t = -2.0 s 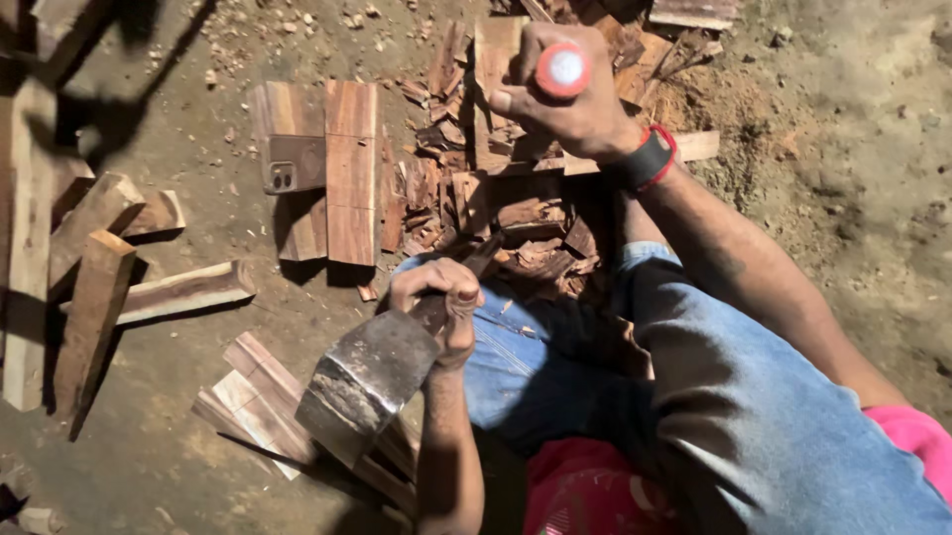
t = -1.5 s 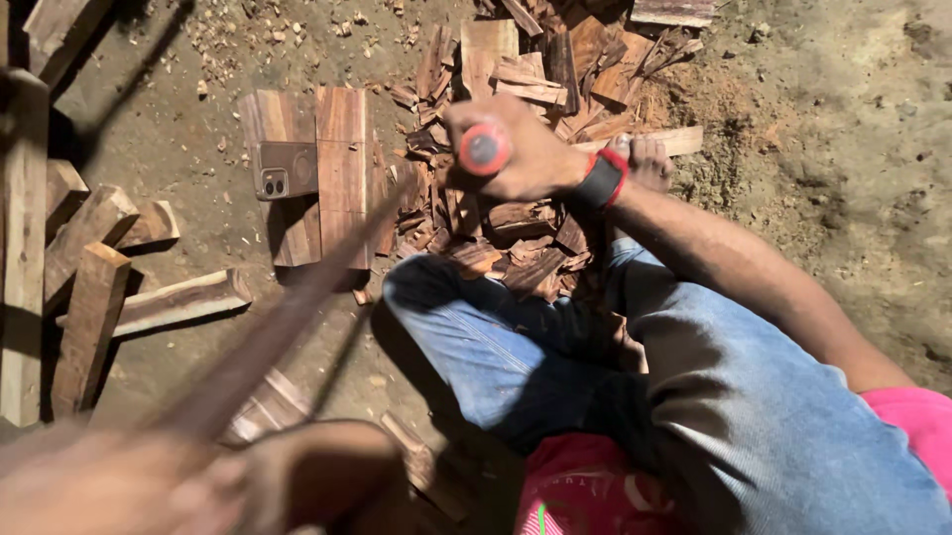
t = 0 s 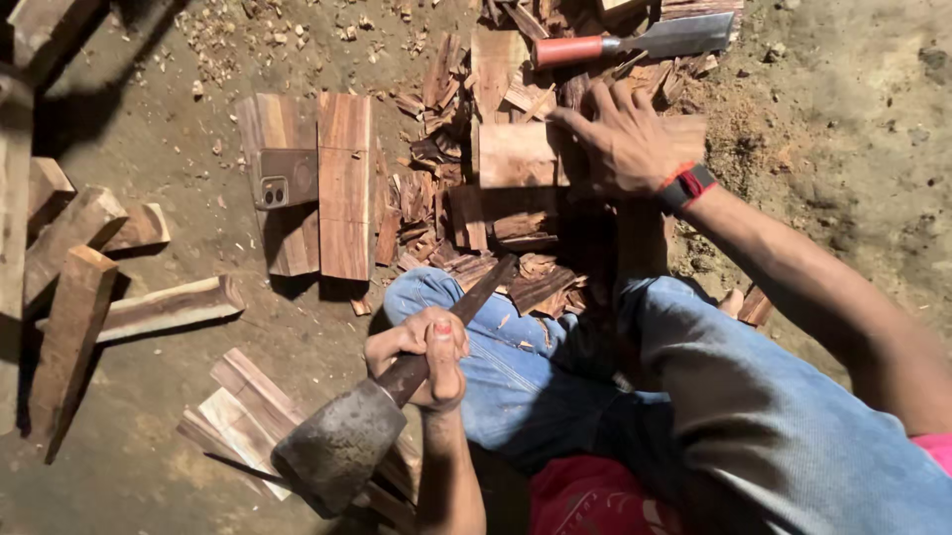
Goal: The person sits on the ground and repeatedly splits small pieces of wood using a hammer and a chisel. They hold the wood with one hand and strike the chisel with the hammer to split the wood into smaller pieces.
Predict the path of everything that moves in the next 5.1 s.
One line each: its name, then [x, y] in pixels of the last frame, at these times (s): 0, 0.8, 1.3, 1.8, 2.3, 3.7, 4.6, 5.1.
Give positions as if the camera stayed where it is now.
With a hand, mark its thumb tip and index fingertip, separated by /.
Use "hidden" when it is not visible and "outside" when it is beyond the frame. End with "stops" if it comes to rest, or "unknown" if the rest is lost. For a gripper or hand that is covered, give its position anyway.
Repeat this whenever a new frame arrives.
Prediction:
metal-headed adze hammer with dark wooden handle: [399, 380] [342, 338] [509, 229] [474, 216] [472, 188] [458, 189] [494, 198] [488, 188]
left hand: [442, 326]/[413, 336] [411, 332]/[448, 265] [517, 261]/[523, 264] [486, 266]/[495, 268] [491, 243]/[495, 251] [473, 249]/[485, 260] [506, 244]/[511, 255] [500, 232]/[492, 214]
right hand: [581, 191]/[568, 116] [597, 148]/[567, 119] [576, 175]/[595, 136] [577, 165]/[579, 123] [586, 185]/[587, 125] [590, 187]/[591, 135] [591, 145]/[574, 115] [574, 159]/[576, 129]

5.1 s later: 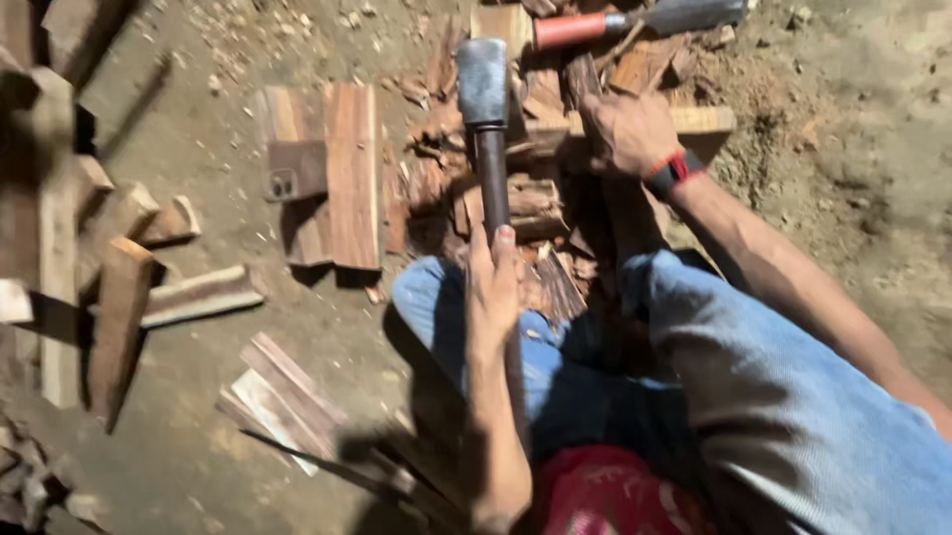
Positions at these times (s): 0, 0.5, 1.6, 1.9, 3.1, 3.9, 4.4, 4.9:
metal-headed adze hammer with dark wooden handle: [492, 175] [503, 173] [500, 184] [395, 162] [492, 213] [503, 209] stops
left hand: [505, 221]/[498, 202] [506, 233]/[500, 233] [507, 233]/[516, 244] [436, 278]/[460, 246] [504, 252]/[512, 260] [514, 251]/[522, 262] [515, 254]/[521, 262] [515, 249]/[525, 249]
right hand: [591, 141]/[593, 109] [601, 127]/[590, 111] [592, 146]/[587, 100] [593, 159]/[591, 99] [579, 204]/[551, 200] [636, 114]/[593, 86] [616, 115]/[626, 47] [619, 142]/[618, 79]

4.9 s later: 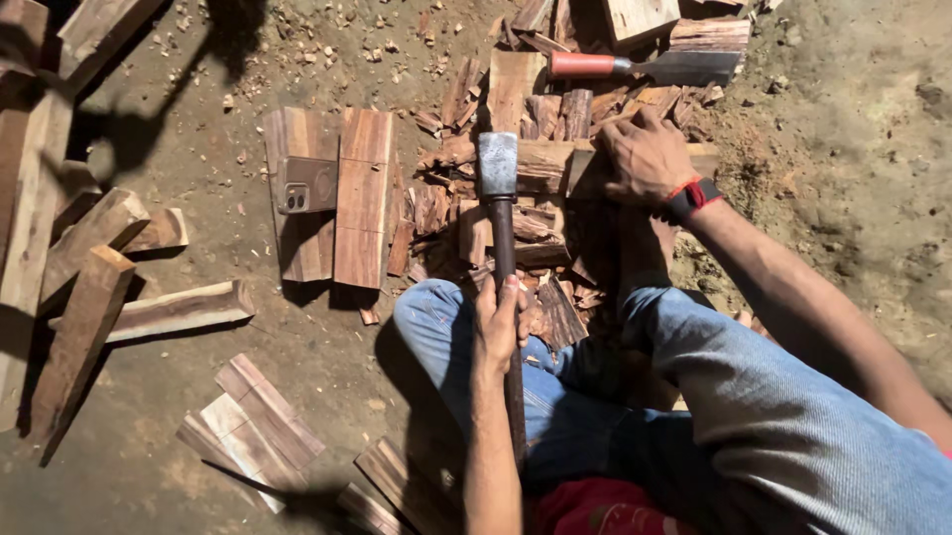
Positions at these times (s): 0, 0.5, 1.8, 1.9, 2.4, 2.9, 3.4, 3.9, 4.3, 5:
metal-headed adze hammer with dark wooden handle: [503, 238] [504, 236] [495, 195] [476, 189] [469, 183] [489, 185] [497, 187] [497, 184] [454, 158] [502, 191]
short notched wooden plank: [598, 168] [587, 130] [601, 170] stops
left hand: [511, 278]/[520, 279] [511, 276]/[520, 280] [502, 244]/[510, 253] [491, 235]/[501, 244] [478, 229]/[491, 243] [498, 231]/[505, 232] [505, 232]/[507, 240] [499, 225]/[504, 231] [471, 257]/[480, 258] [505, 233]/[506, 239]
right hand: [609, 185]/[609, 128] [618, 169]/[618, 118] [605, 202]/[613, 155] stops

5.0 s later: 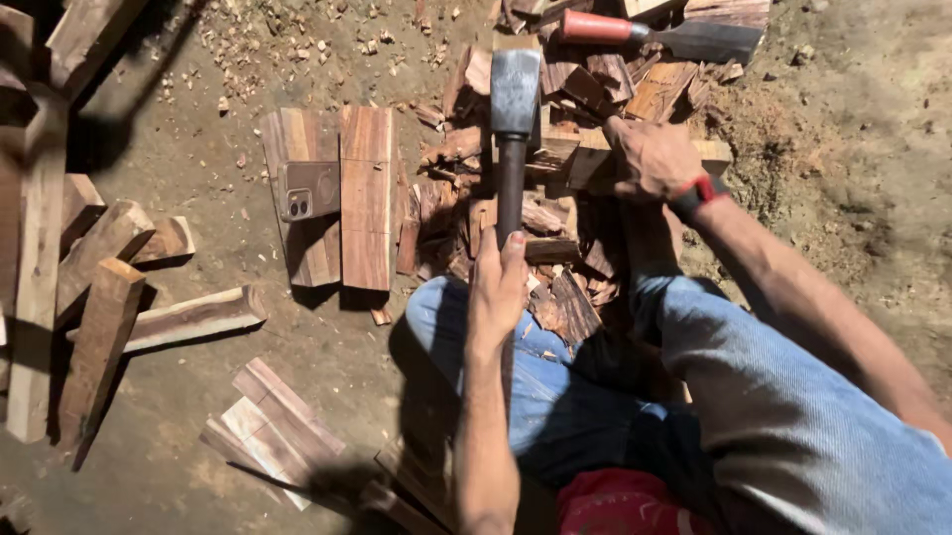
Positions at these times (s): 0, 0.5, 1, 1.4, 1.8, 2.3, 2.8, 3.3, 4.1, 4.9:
metal-headed adze hammer with dark wooden handle: [510, 184] [494, 173] [462, 155] [355, 156] [513, 176] [536, 186] [499, 161] [300, 183] [489, 163] [524, 181]
left hand: [515, 228]/[517, 233] [504, 235]/[510, 243] [492, 265]/[504, 272] [435, 278]/[457, 249] [520, 225]/[526, 227] [544, 227]/[545, 227] [518, 251]/[515, 252] [421, 270]/[462, 252] [508, 254]/[515, 252] [529, 243]/[532, 246]
right hand: [614, 191]/[621, 128] [614, 194]/[622, 139] [612, 197]/[624, 144] [609, 195]/[618, 141] [612, 197]/[617, 137] [608, 191]/[616, 137] [604, 190]/[613, 141] [609, 166]/[608, 135] [598, 194]/[614, 143] [598, 195]/[620, 142]

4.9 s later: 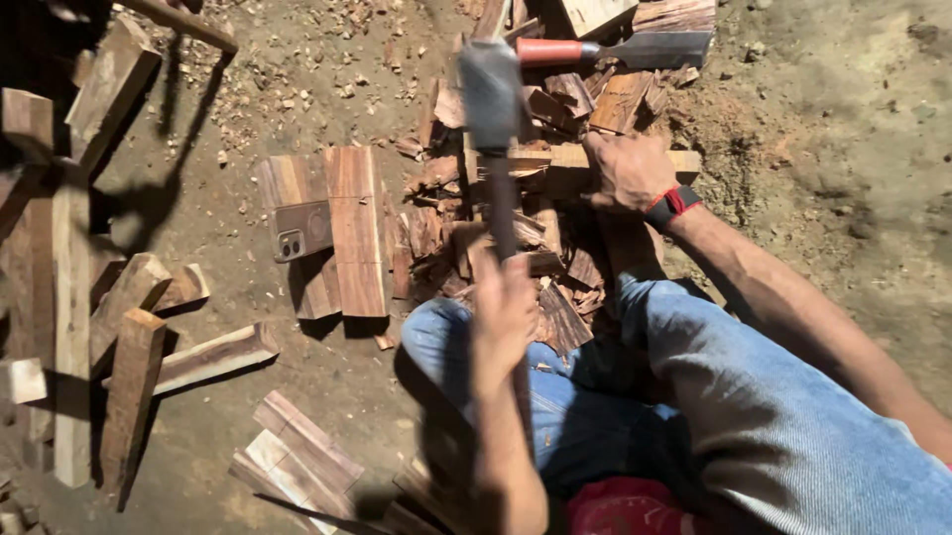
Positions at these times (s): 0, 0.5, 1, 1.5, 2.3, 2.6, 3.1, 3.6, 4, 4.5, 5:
metal-headed adze hammer with dark wooden handle: [501, 201] [466, 186] [527, 200] [480, 188] [508, 185] [370, 134] [323, 123] [298, 174] [453, 214] [501, 212] [450, 181]
left hand: [511, 259]/[517, 261] [487, 254]/[499, 253] [534, 251]/[537, 254] [505, 254]/[514, 254] [516, 244]/[522, 257] [438, 292]/[458, 281] [416, 304]/[438, 278] [362, 274]/[394, 259] [465, 244]/[482, 250] [500, 244]/[516, 255] [487, 265]/[494, 257]
right hand: [588, 202]/[603, 150] [590, 184]/[601, 151] [585, 198]/[595, 149] [582, 200]/[600, 154] [580, 177]/[597, 142] [582, 196]/[602, 150] [595, 201]/[610, 152] stops

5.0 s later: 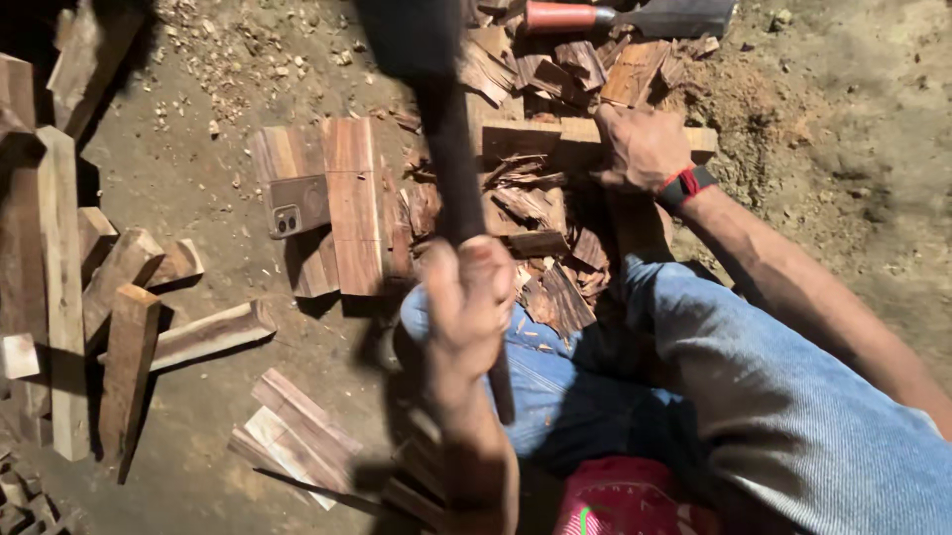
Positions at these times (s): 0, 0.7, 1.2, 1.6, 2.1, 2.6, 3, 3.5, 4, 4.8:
metal-headed adze hammer with dark wooden handle: [454, 156] [521, 188] [516, 171] [370, 117] [445, 154] [521, 213] [504, 247] [498, 258] [492, 257] [489, 247]
left hand: [491, 245]/[498, 236] [526, 221]/[534, 228] [511, 221]/[533, 229] [436, 262]/[469, 246] [473, 243]/[496, 242] [532, 267]/[536, 269] [519, 287]/[514, 290] [505, 295]/[502, 295] [497, 294]/[499, 303] [499, 282]/[499, 286]
right hand: [601, 179]/[614, 126] [598, 176]/[609, 122] [595, 175]/[614, 130] [591, 175]/[611, 128] [598, 171]/[609, 122] [593, 168]/[606, 105] [597, 155]/[582, 104] [579, 86]/[597, 77] [576, 131]/[565, 115] [607, 141]/[604, 101]

